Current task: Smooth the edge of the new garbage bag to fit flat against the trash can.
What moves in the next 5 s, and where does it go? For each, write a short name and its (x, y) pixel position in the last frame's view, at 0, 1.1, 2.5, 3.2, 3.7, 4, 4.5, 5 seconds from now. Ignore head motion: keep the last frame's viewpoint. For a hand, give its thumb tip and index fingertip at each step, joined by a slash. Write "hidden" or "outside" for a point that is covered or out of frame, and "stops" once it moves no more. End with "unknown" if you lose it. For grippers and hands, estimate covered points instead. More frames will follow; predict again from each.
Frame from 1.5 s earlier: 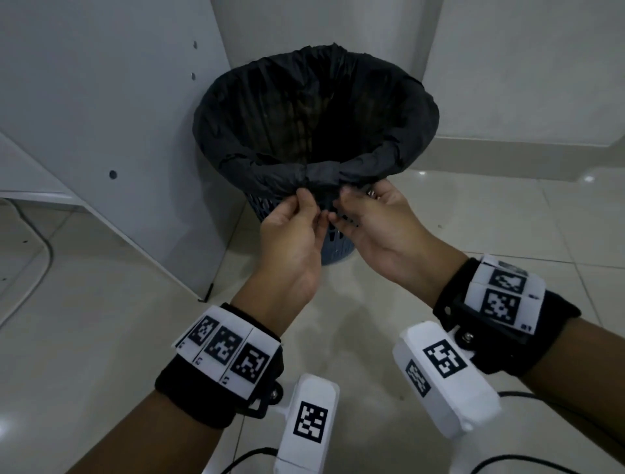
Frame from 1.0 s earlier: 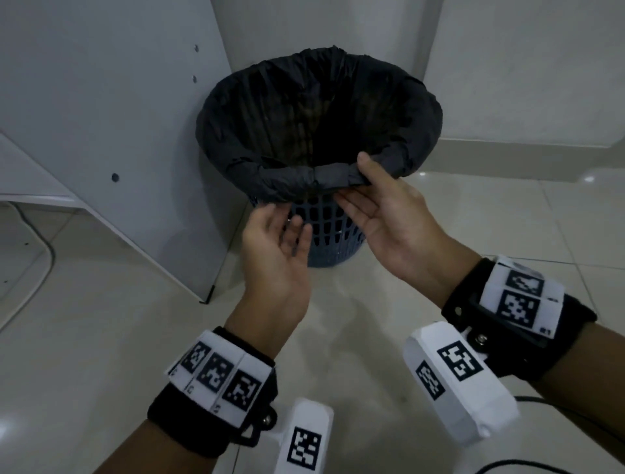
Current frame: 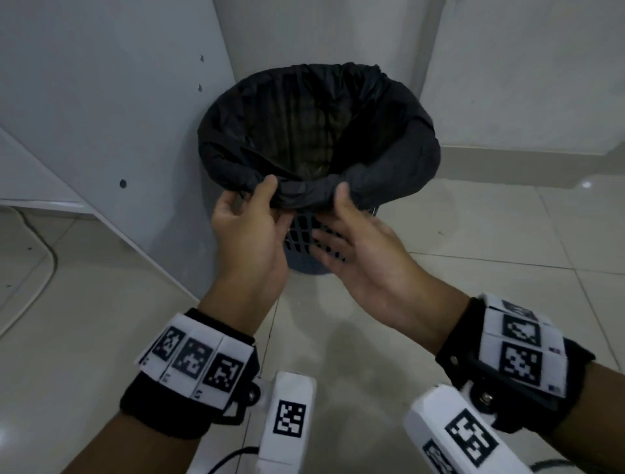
black garbage bag: (319, 137) (313, 136) (308, 134) (306, 134) (305, 133) (304, 133) (304, 133) (312, 132)
left hand: (275, 181)/(259, 171) (295, 201)/(302, 194) (290, 179)/(298, 178) (340, 197)/(346, 198) (339, 199)/(351, 192) (338, 193)/(341, 191) (314, 181)/(320, 179) (301, 185)/(294, 185)
right hand: (341, 188)/(320, 201) (359, 189)/(353, 186) (382, 173)/(365, 181) (377, 186)/(370, 199) (371, 189)/(363, 186) (367, 181)/(361, 186) (393, 168)/(373, 177) (367, 191)/(358, 206)

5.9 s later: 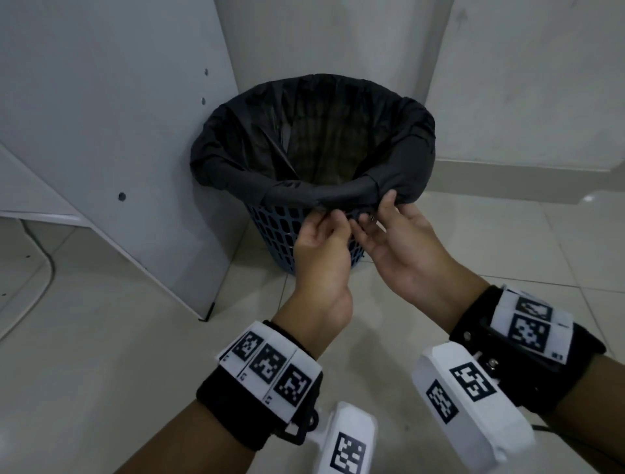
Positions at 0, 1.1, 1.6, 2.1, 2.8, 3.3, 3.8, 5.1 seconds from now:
black garbage bag: (313, 144) (304, 145) (300, 148) stops
blue mesh trash can: (305, 215) (317, 228) (313, 233) (313, 242) (306, 236) (308, 236) (308, 229) (310, 226)
left hand: (341, 212)/(340, 200) (297, 199)/(300, 197) (287, 198)/(310, 209) (296, 224)/(310, 227) (298, 217)/(305, 214) (294, 209)/(310, 218) (293, 201)/(306, 206) (289, 205)/(305, 203)
right hand: (385, 191)/(367, 188) (385, 177)/(360, 187) (360, 196)/(332, 211) (350, 212)/(343, 215) (350, 208)/(349, 200) (350, 208)/(349, 201) (361, 213)/(363, 213) (364, 196)/(353, 208)

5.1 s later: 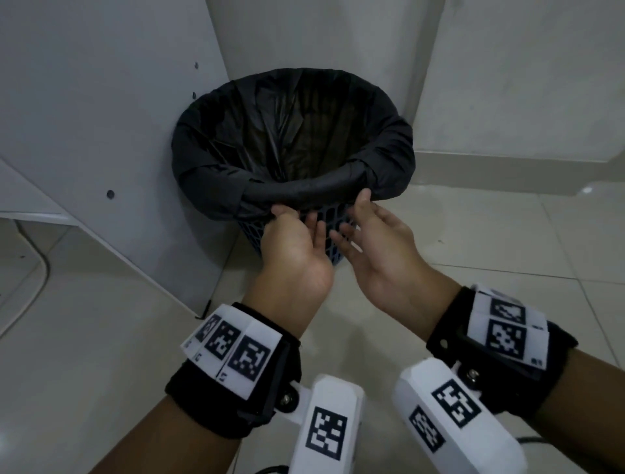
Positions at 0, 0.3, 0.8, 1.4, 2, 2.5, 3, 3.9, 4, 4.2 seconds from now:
black garbage bag: (294, 143) (291, 144) (292, 143) (291, 143) (286, 140) (325, 147) (329, 146) (318, 144) stops
blue mesh trash can: (305, 221) (302, 222) (304, 219) (300, 223) (301, 218) (326, 229) (318, 225) (308, 222) stops
left hand: (282, 200)/(299, 197) (283, 209)/(293, 201) (289, 204)/(293, 194) (254, 212)/(268, 207) (278, 182)/(287, 185) (292, 196)/(296, 202) (345, 216)/(361, 219) (337, 203)/(349, 202) (329, 205)/(342, 205) (332, 216)/(336, 204)
right hand: (359, 189)/(348, 202) (349, 184)/(335, 189) (349, 179)/(329, 181) (350, 181)/(331, 182) (339, 195)/(319, 199) (370, 206)/(352, 213) (378, 209)/(362, 200) (356, 210)/(346, 212) (370, 208)/(363, 205) (370, 206)/(361, 204)

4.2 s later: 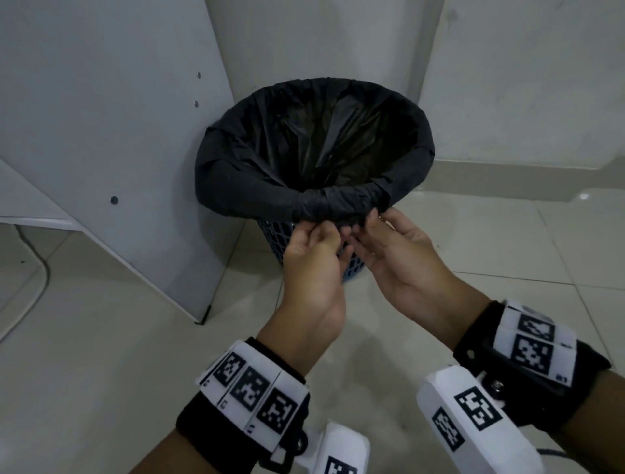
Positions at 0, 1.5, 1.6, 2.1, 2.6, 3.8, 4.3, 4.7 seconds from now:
black garbage bag: (314, 151) (320, 151) (320, 152) (318, 151) (328, 147) (353, 155) stops
blue mesh trash can: (307, 228) (316, 228) (316, 229) (320, 228) (332, 225) (354, 245) (352, 243) (348, 241)
left hand: (330, 222)/(334, 210) (344, 202)/(352, 199) (348, 203)/(356, 200) (333, 197)/(337, 201) (290, 200)/(299, 197) (277, 214)/(287, 217) (284, 215)/(292, 210) (277, 215)/(278, 220)
right hand: (368, 212)/(359, 210) (391, 182)/(366, 191) (392, 179)/(369, 186) (394, 153)/(384, 165) (417, 147)/(410, 155) (434, 199)/(409, 201) (422, 200)/(407, 188) (418, 197)/(406, 188)

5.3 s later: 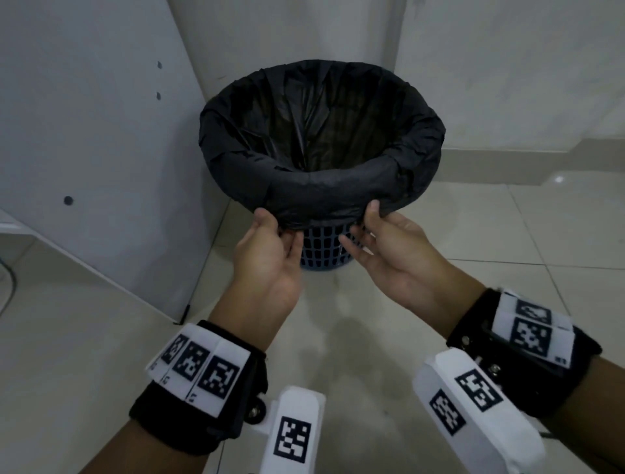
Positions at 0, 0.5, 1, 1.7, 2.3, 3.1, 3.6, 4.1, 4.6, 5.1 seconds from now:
black garbage bag: (322, 143) (321, 136) (322, 133) (321, 132) (325, 134) (324, 132) (322, 132) (321, 134) (325, 128) (322, 129)
blue mesh trash can: (322, 232) (320, 217) (321, 212) (324, 211) (324, 214) (326, 209) (324, 209) (323, 214) (327, 205) (319, 205)
left hand: (265, 206)/(271, 202) (282, 210)/(289, 197) (252, 197)/(265, 186) (251, 183)/(278, 189) (263, 185)/(277, 183) (251, 173)/(271, 169) (248, 165)/(274, 176) (284, 189)/(281, 180) (279, 182)/(273, 166) (273, 184)/(268, 172)
right hand: (367, 200)/(354, 205) (350, 211)/(350, 178) (353, 208)/(351, 179) (408, 170)/(396, 169) (403, 187)/(394, 156) (419, 161)/(394, 151) (415, 142)/(399, 151) (391, 176)/(393, 158) (402, 167)/(403, 150) (347, 180)/(334, 189)

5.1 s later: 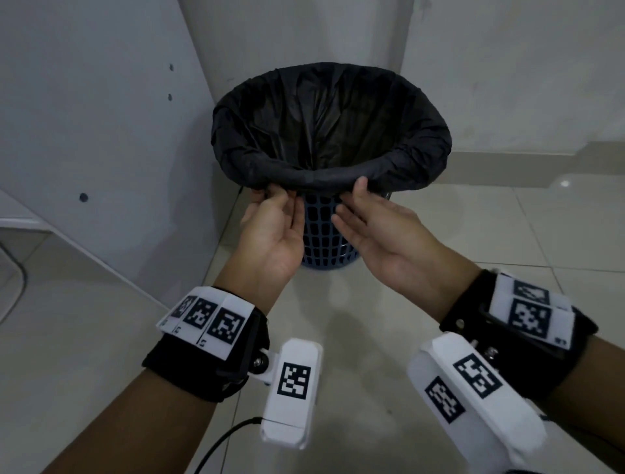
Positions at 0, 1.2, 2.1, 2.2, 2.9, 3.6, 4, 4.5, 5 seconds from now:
black garbage bag: (331, 129) (328, 129) (326, 131) (326, 131) (322, 126) (294, 137) (294, 134) stops
blue mesh trash can: (327, 203) (327, 204) (325, 206) (326, 205) (323, 200) (291, 212) (294, 207) (292, 201) (293, 202)
left hand: (282, 183)/(277, 171) (289, 186)/(282, 173) (307, 185)/(323, 180) (305, 187)/(322, 184) (303, 178)/(318, 188) (312, 204)/(321, 202) (308, 200)/(310, 190) (282, 172)/(309, 177) (284, 176)/(321, 179)
right hand: (355, 179)/(342, 189) (376, 178)/(361, 164) (362, 183)/(337, 183) (358, 186)/(338, 183) (378, 152)/(353, 157) (337, 199)/(323, 191) (349, 189)/(344, 188) (344, 157)/(328, 165) (350, 159)/(333, 166)

